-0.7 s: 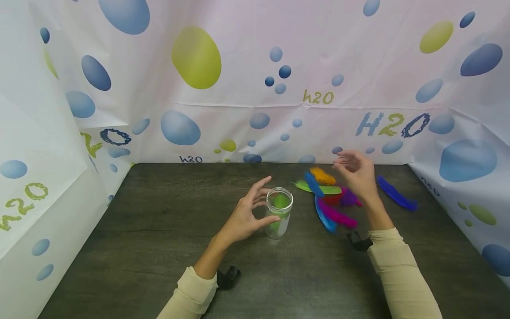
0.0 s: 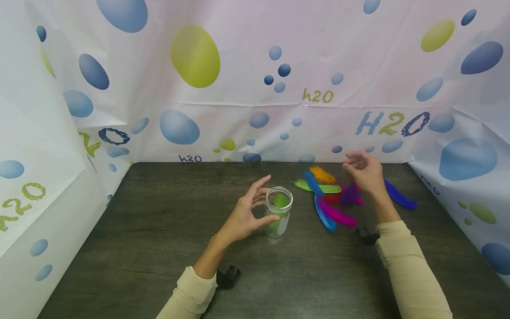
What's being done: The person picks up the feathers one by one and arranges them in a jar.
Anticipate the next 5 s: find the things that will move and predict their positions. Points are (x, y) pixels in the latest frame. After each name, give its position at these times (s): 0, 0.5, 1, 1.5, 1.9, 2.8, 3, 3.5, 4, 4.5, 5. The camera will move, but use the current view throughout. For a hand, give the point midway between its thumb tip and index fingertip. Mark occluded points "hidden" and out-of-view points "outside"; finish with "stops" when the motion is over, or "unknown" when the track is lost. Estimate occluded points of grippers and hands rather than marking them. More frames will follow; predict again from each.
right hand: (346, 160) (354, 159) (354, 163) (353, 166) (352, 172) (355, 173) (354, 172) (352, 171) (353, 165) (354, 163) (355, 160)

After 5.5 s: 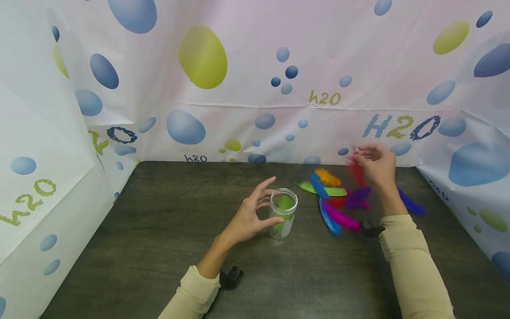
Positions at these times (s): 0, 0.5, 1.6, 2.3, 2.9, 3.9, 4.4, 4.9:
red feather: (356, 173) (343, 173) (335, 177) (326, 180) (315, 183) (304, 181) (295, 179) (288, 175)
right hand: (357, 151) (350, 151) (339, 152) (331, 154) (321, 155) (309, 154) (297, 151) (291, 149)

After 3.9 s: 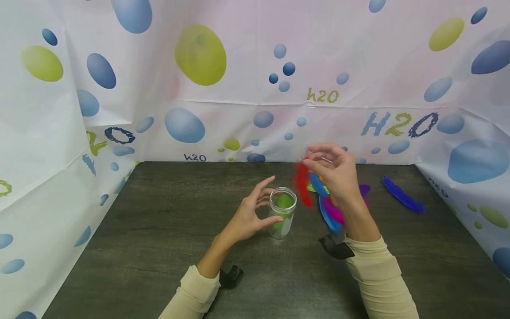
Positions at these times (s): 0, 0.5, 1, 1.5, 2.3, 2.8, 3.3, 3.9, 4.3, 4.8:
red feather: (302, 184) (293, 182) (287, 177) (280, 179) (283, 194) (285, 192) (287, 193) (286, 195) (285, 220) (285, 220)
right hand: (307, 155) (296, 153) (289, 151) (284, 154) (292, 166) (293, 165) (292, 167) (289, 169) (286, 171) (299, 165)

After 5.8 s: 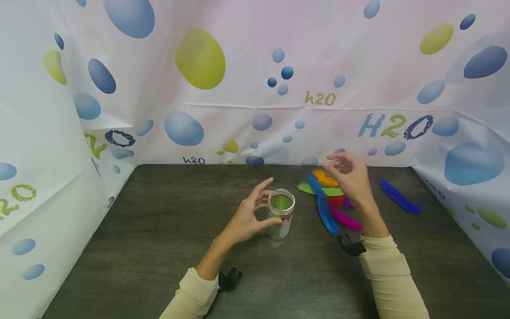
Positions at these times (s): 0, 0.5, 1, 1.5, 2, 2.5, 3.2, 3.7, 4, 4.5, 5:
light blue feather: (316, 186) (316, 186) (316, 186) (315, 184) (315, 184) (317, 183) (319, 175) (322, 173) stops
right hand: (325, 162) (324, 172) (324, 181) (322, 187) (322, 187) (327, 182) (336, 166) (340, 157) (341, 154) (342, 150) (340, 149)

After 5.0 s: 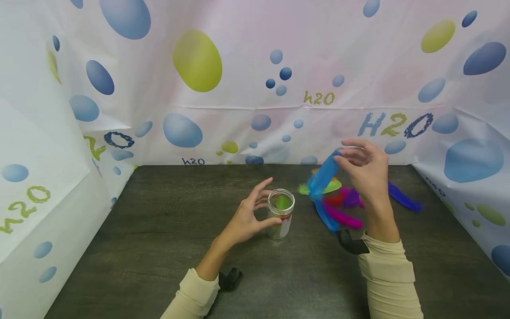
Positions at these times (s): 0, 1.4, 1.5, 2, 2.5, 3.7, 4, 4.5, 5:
light blue feather: (324, 175) (305, 180) (305, 180) (301, 178) (294, 180) (280, 202) stops
right hand: (338, 149) (318, 150) (318, 150) (315, 148) (306, 152) (286, 168) (290, 166) (308, 162) (316, 162)

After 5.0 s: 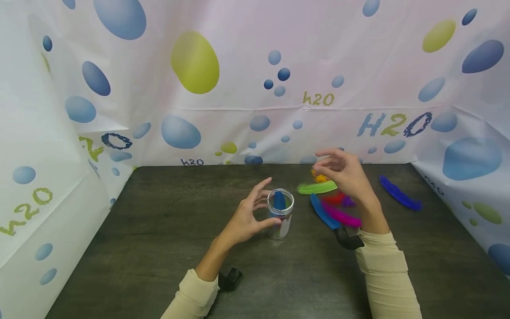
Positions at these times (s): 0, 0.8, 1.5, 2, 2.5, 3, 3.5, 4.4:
red feather: (333, 199) (333, 199) (333, 199) (331, 203) (332, 203) (331, 200) (333, 196) (329, 184)
right hand: (315, 162) (321, 178) (323, 192) (322, 197) (321, 196) (320, 190) (323, 181) (331, 164)

